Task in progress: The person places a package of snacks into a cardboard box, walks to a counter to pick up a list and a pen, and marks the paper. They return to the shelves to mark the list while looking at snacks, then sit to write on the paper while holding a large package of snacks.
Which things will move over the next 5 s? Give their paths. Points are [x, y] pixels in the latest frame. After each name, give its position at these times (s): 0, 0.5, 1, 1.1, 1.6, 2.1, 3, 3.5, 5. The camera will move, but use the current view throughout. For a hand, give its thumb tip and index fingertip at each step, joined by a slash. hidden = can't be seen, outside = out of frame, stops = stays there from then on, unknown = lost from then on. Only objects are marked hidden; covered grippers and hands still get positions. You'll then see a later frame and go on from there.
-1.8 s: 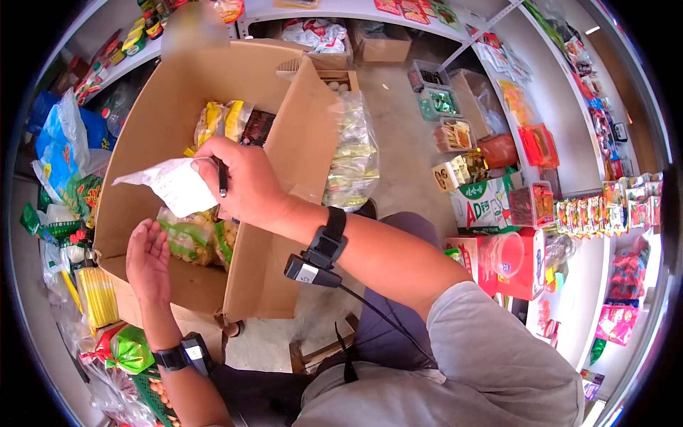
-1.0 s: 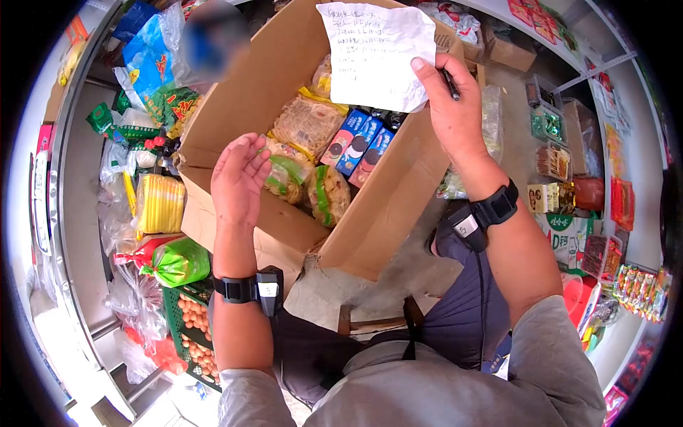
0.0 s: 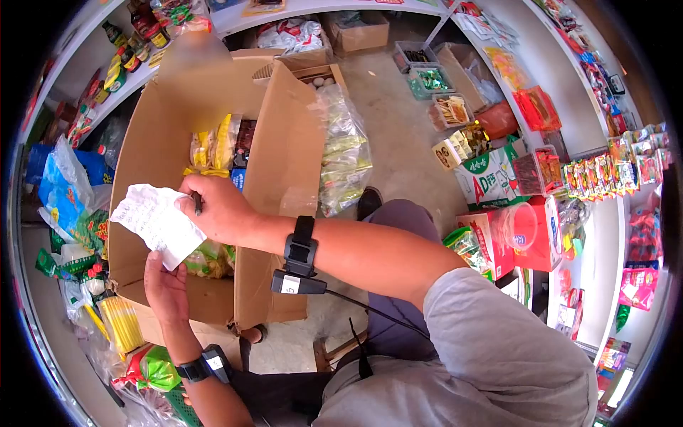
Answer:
white handwritten paper list: [160, 222] [158, 214] [160, 213] [160, 212] [163, 221] [162, 241] [172, 237] [172, 221] [176, 212]
black pen: [196, 201] [203, 191] [201, 188] [201, 189] [200, 191] [195, 207] [201, 194] [201, 183] [205, 175]
left hand: [150, 256]/[159, 243] [156, 252]/[161, 251] [164, 256]/[169, 253] [166, 256]/[171, 254] [159, 255]/[165, 249] [143, 261]/[150, 250] [151, 258]/[159, 248] [166, 258]/[173, 251] [181, 257]/[188, 254]
right hand: [180, 200]/[186, 198] [178, 199]/[190, 199] [178, 197]/[186, 203] [178, 196]/[186, 203] [177, 198]/[187, 207] [175, 216]/[184, 225] [174, 203]/[179, 208] [176, 185]/[180, 195] [180, 178]/[188, 190]

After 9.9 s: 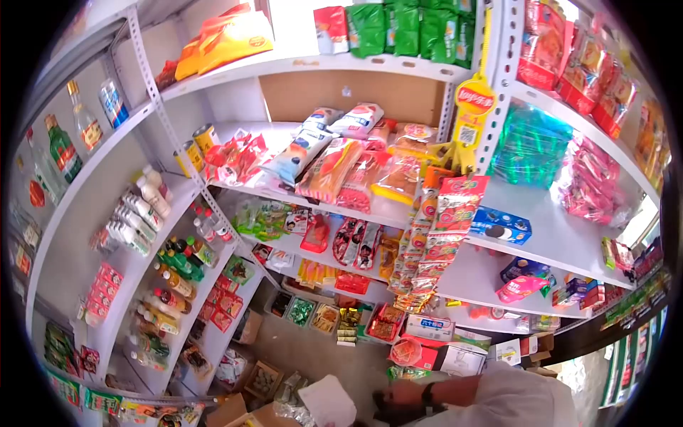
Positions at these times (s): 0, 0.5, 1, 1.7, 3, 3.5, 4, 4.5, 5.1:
white handwritten paper list: [328, 401] [322, 351] [260, 313] [259, 330] [246, 303] [248, 282] [249, 299] [250, 297] [248, 305]
black pen: hidden [394, 340] [362, 266] [380, 208] hidden [302, 138] [237, 150] [253, 208] [251, 195]
left hand: [329, 421]/outside [308, 376]/[310, 376] [250, 333]/[254, 336] [254, 350]/[253, 345] [235, 319]/[236, 315] [235, 298]/[237, 294] [238, 315]/[238, 311] [239, 310]/[239, 311] [240, 322]/[240, 318]
right hand: [392, 393]/[390, 390] [386, 338]/[388, 335] [359, 256]/[359, 243] [372, 217]/[376, 204] [280, 151]/[283, 138] [296, 133]/[300, 126] [234, 154]/[234, 144] [248, 213]/[248, 202] [252, 196]/[250, 176]

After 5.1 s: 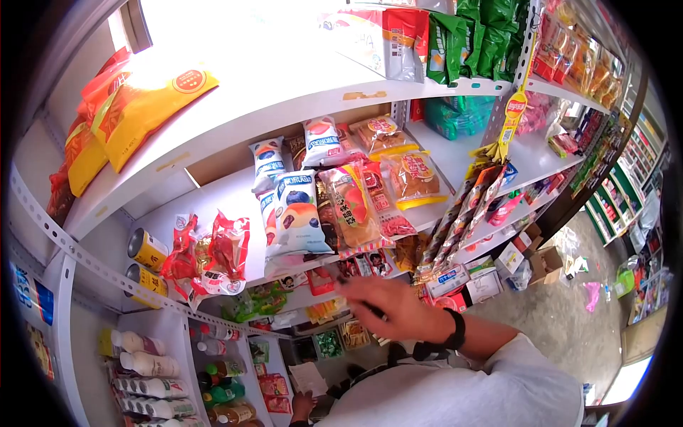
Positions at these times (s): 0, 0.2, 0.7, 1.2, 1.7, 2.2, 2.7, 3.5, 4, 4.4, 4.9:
white handwritten paper list: [308, 379] [309, 380] [314, 381] [325, 383] [410, 397] outside outside outside outside stops
black pen: [368, 304] [393, 247] [401, 308] [405, 345] [406, 367] outside outside outside outside outside outside
left hand: [316, 398]/[313, 395] [317, 400]/[313, 397] [318, 396]/[319, 397] [339, 394]/[341, 392] [429, 407]/[423, 402] outside outside outside outside stops
right hand: [361, 304]/[348, 286] [382, 259]/[373, 240] [387, 345]/[385, 340] [413, 333]/[406, 329] [406, 381]/[405, 379] outside outside outside outside outside outside

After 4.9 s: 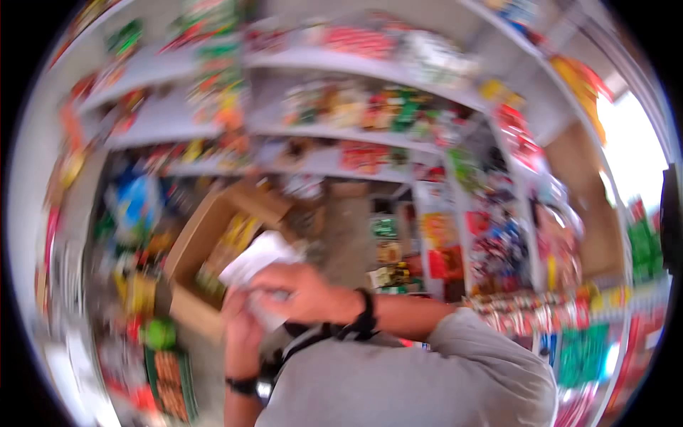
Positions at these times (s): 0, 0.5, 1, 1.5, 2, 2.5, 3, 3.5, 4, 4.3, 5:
white handwritten paper list: [263, 269] [296, 283] [323, 297] [291, 320] [321, 327] [291, 338] [277, 352] [295, 306] [283, 320] [280, 353] [283, 344]
black pen: [275, 294] [371, 276] [358, 300] [322, 314] [341, 325] [308, 340] [294, 359] [304, 312] [301, 330] [301, 360] [301, 343]
left hand: [247, 291]/[254, 270] [277, 284]/[282, 262] [305, 294]/[312, 276] [272, 333]/[275, 324] [283, 377]/[280, 372] [233, 403]/[241, 400] [207, 364]/[207, 363] [205, 346]/[203, 340] [221, 350]/[218, 344] [267, 357]/[268, 350] [273, 346]/[274, 344]
right hand: [265, 297]/[258, 286] [360, 270]/[361, 263] [342, 304]/[343, 300] [310, 316]/[318, 315] [333, 325]/[338, 323] [305, 337]/[307, 336] [292, 356]/[290, 350] [304, 308]/[302, 304] [292, 327]/[293, 325] [290, 358]/[288, 353] [292, 341]/[296, 342]

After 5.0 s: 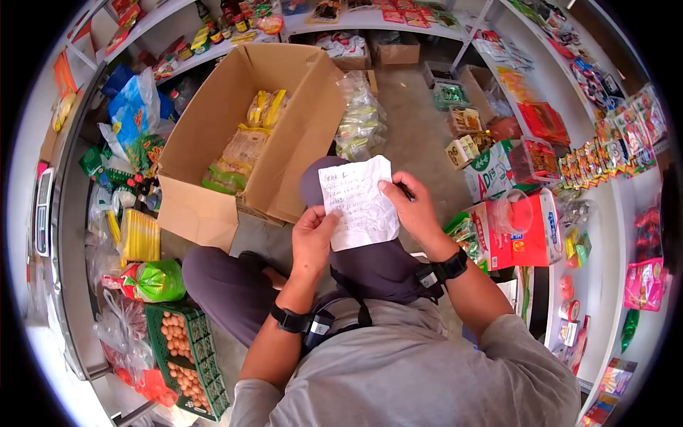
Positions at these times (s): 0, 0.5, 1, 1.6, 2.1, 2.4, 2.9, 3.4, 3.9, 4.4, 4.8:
white handwritten paper list: [359, 203] [339, 203] [335, 203] [324, 197] [325, 194] [327, 195] [330, 195] stops
black pen: [404, 190] [382, 187] [391, 178] [379, 129] [379, 130] [384, 133] [434, 147] hidden hidden hidden [445, 189]
large clear package of green snack packs: [360, 118] [360, 118] [360, 118] [360, 118] [360, 123] [362, 122] [398, 131] [412, 160] [409, 175] [408, 180] [412, 161]
left hand: [336, 213]/[338, 211] [313, 210]/[318, 212] [309, 212]/[313, 214] [300, 207]/[303, 206] [298, 202]/[304, 200] [302, 202]/[306, 201] [307, 204]/[309, 201] [310, 201]/[314, 192] stops
right hand: [382, 185]/[389, 191] [359, 183]/[367, 189] [368, 168]/[374, 174] [365, 125]/[382, 128] [372, 126]/[379, 132] [377, 129]/[381, 134] [425, 145]/[426, 148] [443, 200]/[446, 195] [437, 218]/[439, 218] [429, 226]/[430, 223] [436, 186]/[436, 185]

